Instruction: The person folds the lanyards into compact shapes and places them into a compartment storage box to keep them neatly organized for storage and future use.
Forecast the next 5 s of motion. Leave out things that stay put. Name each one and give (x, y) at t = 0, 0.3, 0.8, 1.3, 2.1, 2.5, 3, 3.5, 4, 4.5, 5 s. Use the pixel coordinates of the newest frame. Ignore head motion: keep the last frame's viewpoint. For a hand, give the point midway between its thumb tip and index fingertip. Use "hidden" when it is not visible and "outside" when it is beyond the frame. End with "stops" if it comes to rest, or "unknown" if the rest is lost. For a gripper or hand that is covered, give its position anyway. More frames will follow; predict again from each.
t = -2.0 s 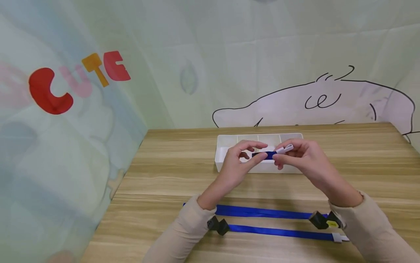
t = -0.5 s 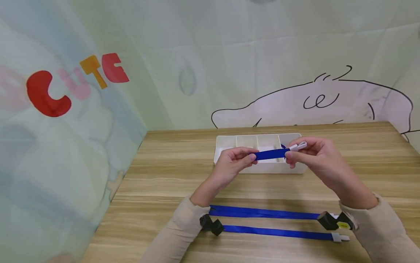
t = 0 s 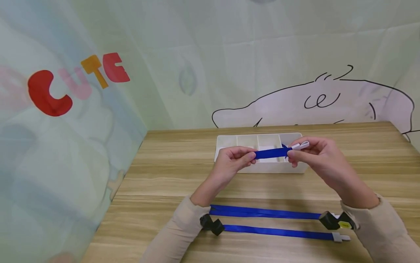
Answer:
left hand: (246, 153) (246, 153) (247, 152) (247, 153) (252, 154) (252, 154) (255, 153) (256, 154) (257, 152) stops
right hand: (279, 152) (279, 152) (279, 151) (280, 151) (278, 151) (272, 154) (269, 155) (265, 154) (263, 154) (262, 152) (261, 156)

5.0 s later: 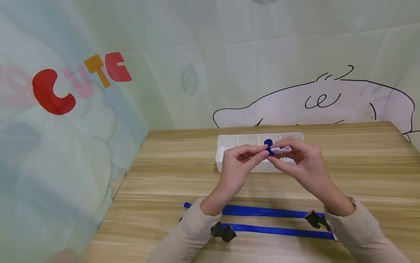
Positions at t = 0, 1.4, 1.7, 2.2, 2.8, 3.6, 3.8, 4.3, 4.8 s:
blue lanyard with white clip: (270, 147) (271, 152) (270, 152) (272, 154) (278, 147) (279, 144) (278, 143) (276, 145) (271, 147)
left hand: (259, 150) (258, 152) (258, 152) (258, 153) (244, 149) (217, 145) (212, 144) stops
right hand: (262, 155) (263, 156) (262, 154) (263, 155) (270, 146) (269, 142) (269, 142) (266, 143) (260, 144)

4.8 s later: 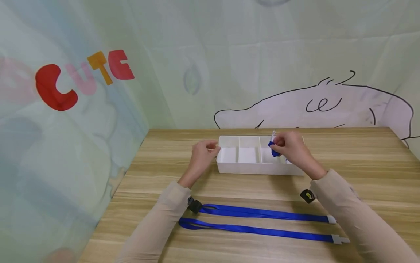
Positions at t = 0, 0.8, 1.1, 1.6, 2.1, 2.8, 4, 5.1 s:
blue lanyard with white clip: (273, 148) (269, 154) (268, 155) (266, 154) (265, 156) (273, 157) stops
left hand: (212, 145) (212, 147) (212, 147) (212, 147) (212, 147) (212, 147) (212, 147) (210, 174)
right hand: (262, 146) (259, 152) (259, 154) (259, 152) (259, 152) (262, 144) (269, 147) (292, 179)

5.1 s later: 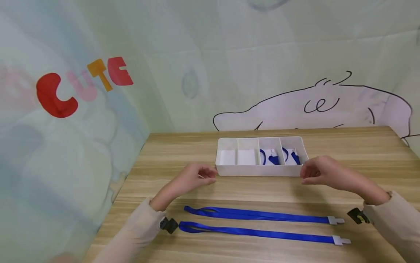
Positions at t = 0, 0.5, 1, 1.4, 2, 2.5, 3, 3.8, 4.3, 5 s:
left hand: (209, 177) (202, 196) (200, 205) (193, 208) (183, 205) (181, 204) (180, 200) (180, 198) (181, 197) (181, 189)
right hand: (290, 180) (307, 200) (315, 212) (318, 213) (319, 216) (320, 217) (321, 217) (317, 217) stops

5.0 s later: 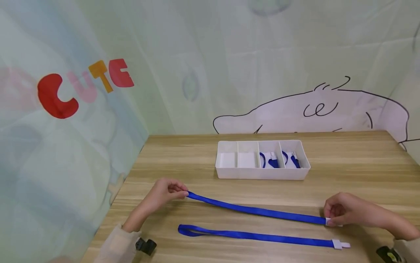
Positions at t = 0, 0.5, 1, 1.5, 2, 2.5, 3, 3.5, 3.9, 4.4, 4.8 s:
blue lanyard with white clip: (261, 212) (259, 209) (258, 205) (258, 201) (257, 199) (255, 199) (253, 201) (252, 200) (251, 201) stops
left hand: (180, 191) (180, 190) (179, 187) (181, 183) (185, 181) (189, 178) (196, 176) (205, 174) (211, 173) (219, 172) (224, 172)
right hand: (317, 219) (315, 212) (314, 204) (314, 200) (309, 196) (302, 192) (294, 189) (284, 185) (278, 183) (269, 181) (258, 178)

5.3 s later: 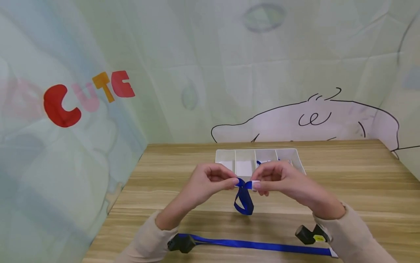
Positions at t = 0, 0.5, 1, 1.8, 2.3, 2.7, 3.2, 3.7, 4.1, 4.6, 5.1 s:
blue lanyard with white clip: (245, 199) (246, 197) (246, 196) (248, 194) (249, 188) (249, 187) (249, 191) (243, 194) (245, 196) (252, 189) (259, 180)
left hand: (229, 179) (231, 179) (233, 180) (234, 176) (235, 180) (235, 177) (237, 177) (239, 178) (240, 184) (238, 198) (235, 196)
right hand: (245, 183) (242, 182) (240, 181) (242, 179) (241, 179) (238, 180) (240, 179) (244, 180) (248, 180) (259, 174) (272, 168)

